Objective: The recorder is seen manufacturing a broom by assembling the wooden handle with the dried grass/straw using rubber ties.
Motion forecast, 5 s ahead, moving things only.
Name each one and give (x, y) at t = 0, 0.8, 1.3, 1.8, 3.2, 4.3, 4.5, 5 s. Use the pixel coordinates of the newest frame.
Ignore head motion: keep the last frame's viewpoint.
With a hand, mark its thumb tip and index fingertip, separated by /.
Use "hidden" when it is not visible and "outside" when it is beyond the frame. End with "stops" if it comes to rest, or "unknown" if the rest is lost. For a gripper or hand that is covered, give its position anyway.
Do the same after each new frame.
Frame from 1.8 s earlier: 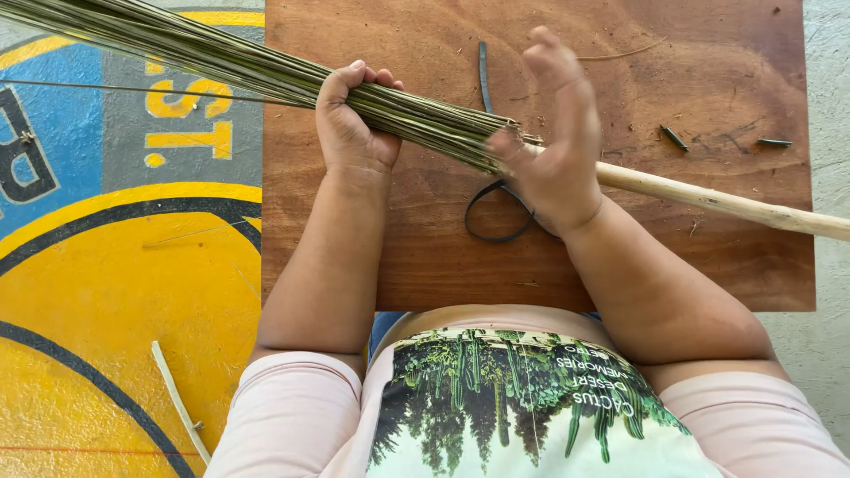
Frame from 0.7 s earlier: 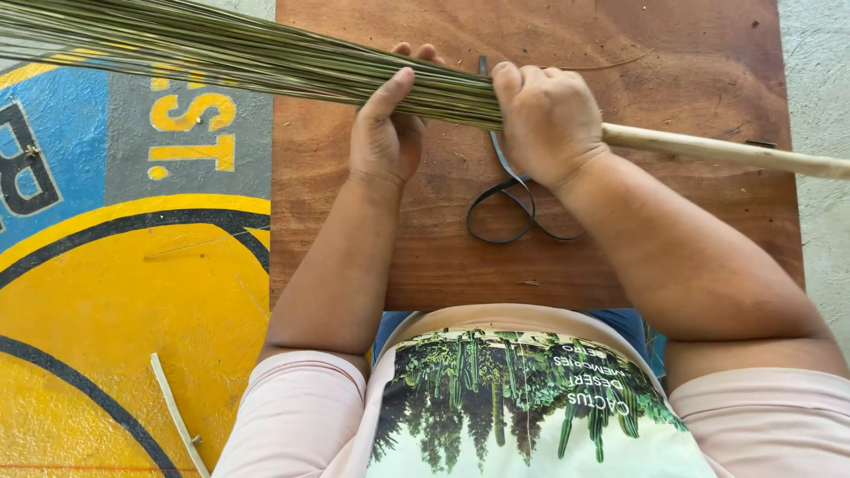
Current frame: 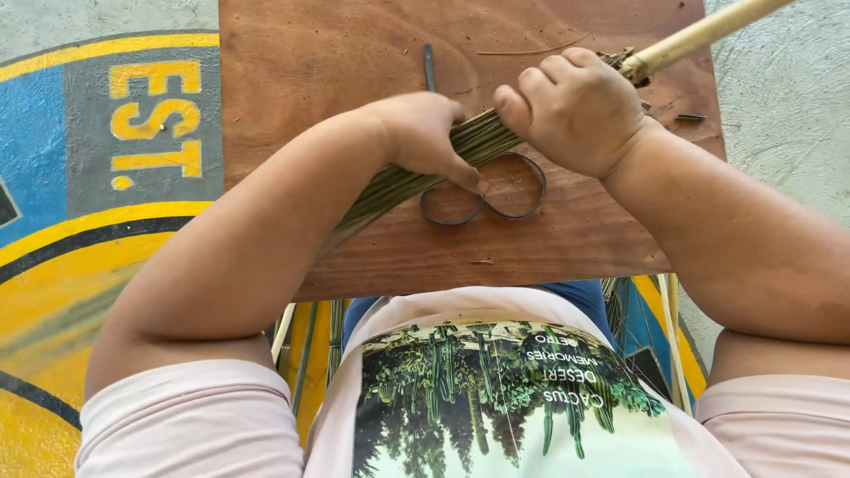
grass broom with wooden handle: (481, 138) (431, 162) (396, 153) (406, 157) (413, 153) stops
black rubber strip: (482, 200) (482, 200) (473, 179) (525, 196) (528, 224) (533, 226) (529, 227) (525, 227)
left hand: (478, 193)/(454, 135) (425, 229)/(439, 206) (395, 215)/(413, 188) (409, 211)/(425, 188) (423, 213)/(430, 197) (420, 197)/(422, 195) (421, 203)/(422, 197) (425, 211)/(418, 199)
right hand: (517, 110)/(514, 98) (490, 131)/(490, 95) (514, 195)/(502, 173) (566, 185)/(569, 164) (431, 204)/(424, 193) (433, 213)/(435, 202) (433, 212)/(421, 182) (432, 217)/(410, 192)

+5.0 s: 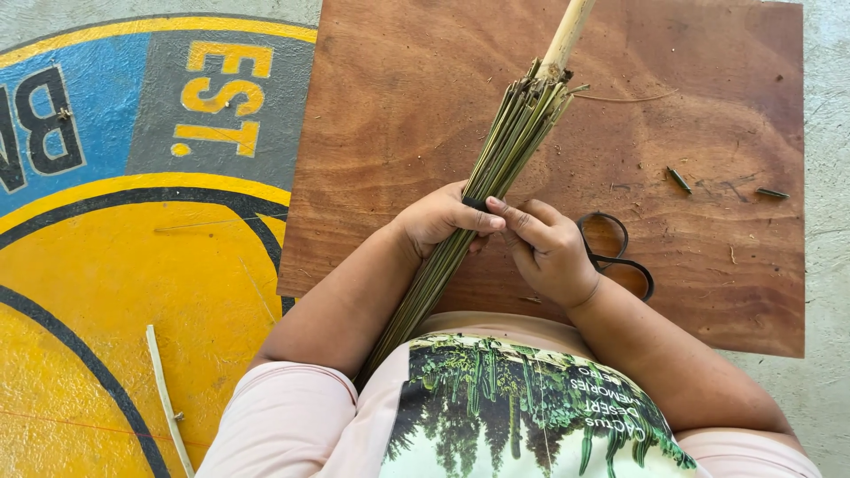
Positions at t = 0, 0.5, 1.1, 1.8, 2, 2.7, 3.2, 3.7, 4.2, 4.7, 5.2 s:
grass broom with wooden handle: (498, 166) (500, 165) (502, 164) (515, 168) (522, 175) (517, 177) (526, 212) (544, 205) (562, 193) (549, 165) (496, 155)
black rubber strip: (600, 258) (602, 257) (614, 258) (505, 221) (615, 188) (575, 194) (539, 183) (508, 174) (528, 134) (532, 139) (556, 209)
left hand: (498, 222)/(492, 210) (500, 205)/(496, 211) (499, 190)/(499, 209) (489, 202)/(523, 214) (493, 210)/(529, 221) (516, 225)/(516, 214) (539, 244)/(532, 227) (548, 244)/(538, 213) (561, 237)/(531, 191) (531, 211)/(531, 201) (492, 173)/(495, 170)
right hand: (504, 229)/(490, 201) (510, 230)/(493, 206) (509, 236)/(497, 206) (533, 201)/(540, 199) (515, 190)/(520, 186) (586, 182)/(607, 175) (480, 190)/(487, 201) (462, 133)/(447, 138) (509, 17)/(503, 45) (407, 137)/(391, 137) (711, 259)/(694, 256)

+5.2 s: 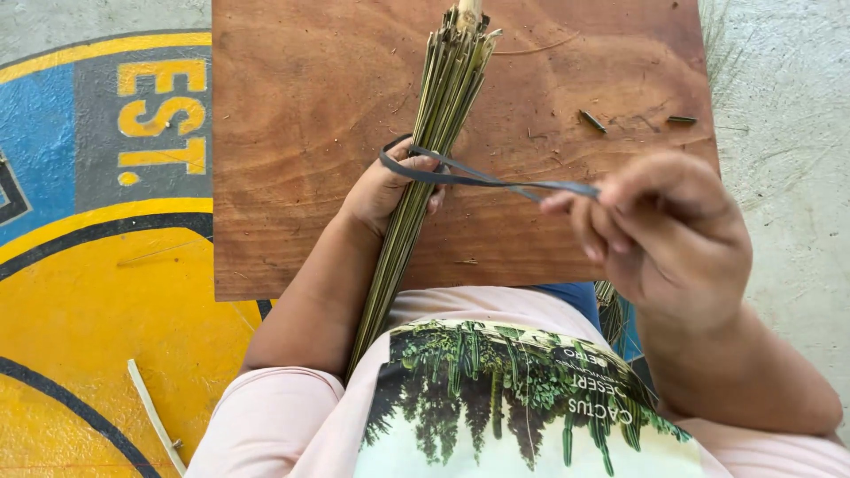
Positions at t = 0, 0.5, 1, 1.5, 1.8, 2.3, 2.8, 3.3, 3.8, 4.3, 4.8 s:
grass broom with wooden handle: (433, 137) (422, 134) (458, 142) (456, 149) (436, 140) (447, 151) (455, 152) (504, 119) (472, 199) (479, 213) (496, 142)
black rubber strip: (491, 182) (468, 208) (456, 216) (447, 189) (493, 194) (674, 160) (624, 208) (520, 188) (441, 173) (447, 155) (476, 194)
left hand: (432, 155)/(436, 152) (415, 150)/(430, 151) (440, 167)/(481, 162) (435, 171)/(474, 170) (420, 171)/(460, 160) (433, 184)/(467, 168) (443, 186)/(473, 169) (474, 210)/(484, 204) (485, 220)/(493, 199) (492, 221)/(465, 185) (456, 185)/(469, 170)
right hand: (631, 208)/(611, 206) (583, 303)/(571, 305) (506, 222)/(494, 219) (475, 210)/(460, 199) (570, 238)/(548, 215) outside/(831, 89) (630, 69)/(630, 40) (414, 173)/(416, 176) (409, 160)/(392, 160) (356, 40)/outside (385, 179)/(372, 131)

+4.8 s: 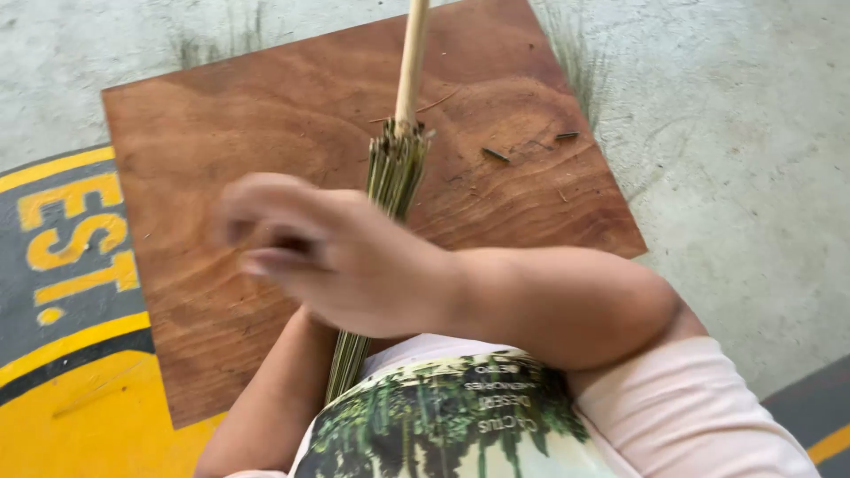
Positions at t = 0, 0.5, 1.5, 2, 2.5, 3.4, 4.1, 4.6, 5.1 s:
grass broom with wooden handle: (392, 193) (361, 210) (261, 236) (389, 226) (318, 204) (390, 211) (380, 261) (324, 205) (335, 211)
black rubber strip: (376, 247) (413, 280) (436, 222) (406, 265) (396, 168) (339, 204) (196, 163) (371, 284) (402, 248)
left hand: (362, 241)/(377, 222) (357, 248)/(381, 220) (235, 281)/(294, 234) (350, 285)/(422, 252) (332, 251)/(343, 214) (401, 245)/(387, 208) (390, 232)/(402, 229) (323, 246)/(350, 218) (280, 229)/(367, 227)
right hand: (252, 269)/(222, 234) (520, 345)/(506, 334) (580, 173)/(586, 169) (402, 118)/(400, 126) (440, 93)/(444, 67) (271, 175)/(246, 163) (182, 165)/(135, 157) (448, 331)/(419, 316) (438, 250)/(436, 246)

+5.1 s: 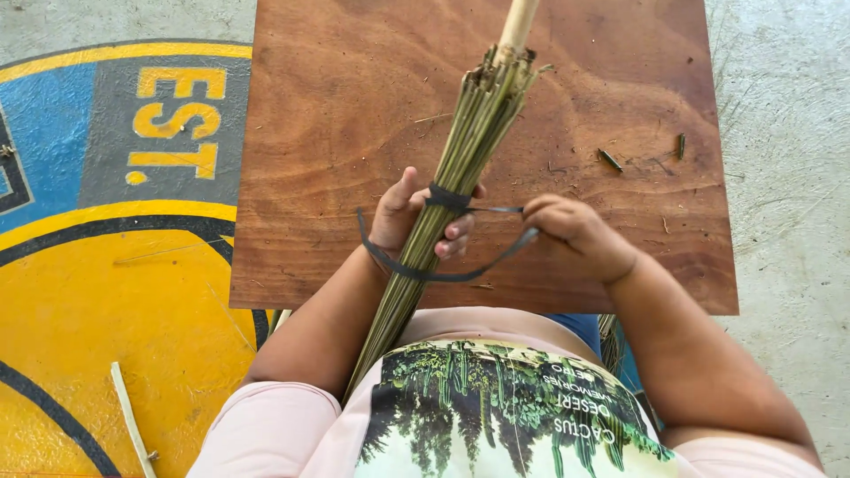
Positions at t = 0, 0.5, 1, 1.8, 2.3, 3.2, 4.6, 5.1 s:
grass broom with wooden handle: (460, 166) (461, 163) (445, 157) (514, 198) (506, 184) (459, 155) (467, 161) (493, 224)
black rubber strip: (491, 226) (517, 211) (544, 192) (482, 197) (473, 168) (476, 195) (475, 179) (498, 214)
left hand: (405, 166)/(480, 192) (433, 187)/(479, 185) (425, 180)/(461, 177) (519, 237)/(503, 227) (505, 224)/(461, 180) (452, 217)/(461, 176) (451, 235)/(480, 178) (496, 260)/(510, 211)
right hand: (527, 239)/(526, 234) (577, 220)/(570, 212) (727, 84)/(796, 41) (457, 175)/(436, 149) (444, 83)/(456, 70) (519, 251)/(530, 245) (580, 150)/(580, 149) (437, 191)/(443, 181)

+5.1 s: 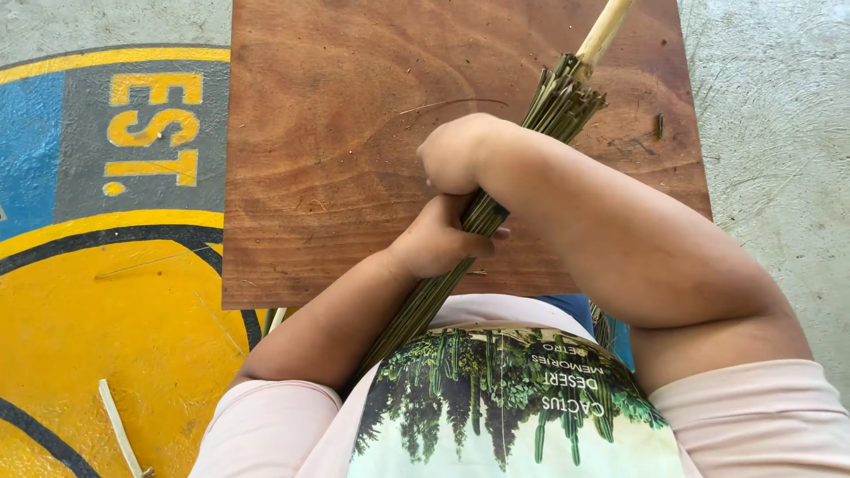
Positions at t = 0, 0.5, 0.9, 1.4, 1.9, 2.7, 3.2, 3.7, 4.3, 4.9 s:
grass broom with wooden handle: (486, 212) (508, 185) (512, 184) (442, 154) (445, 163) (442, 160) (448, 165) (473, 178) (459, 170) (467, 209)
black rubber strip: (491, 202) (487, 183) (380, 87) (484, 217) (498, 218) (512, 186) (450, 192) (465, 202) (450, 194) (468, 204)
left hand: (491, 248)/(502, 198) (491, 245)/(482, 154) (538, 229)/(498, 176) (432, 207)/(454, 174) (440, 221)/(452, 192) (432, 216)/(444, 191) (421, 228)/(474, 194) (448, 235)/(486, 214) (442, 226)/(471, 209) (471, 243)/(483, 213)
right hand: (429, 181)/(434, 171) (414, 117)/(395, 77) (366, 106)/(346, 45) (550, 323)/(542, 311) (580, 273)/(574, 266) (656, 189)/(664, 178) (486, 232)/(481, 220) (470, 210)/(460, 198) (485, 160)/(509, 157) (428, 196)/(434, 198)

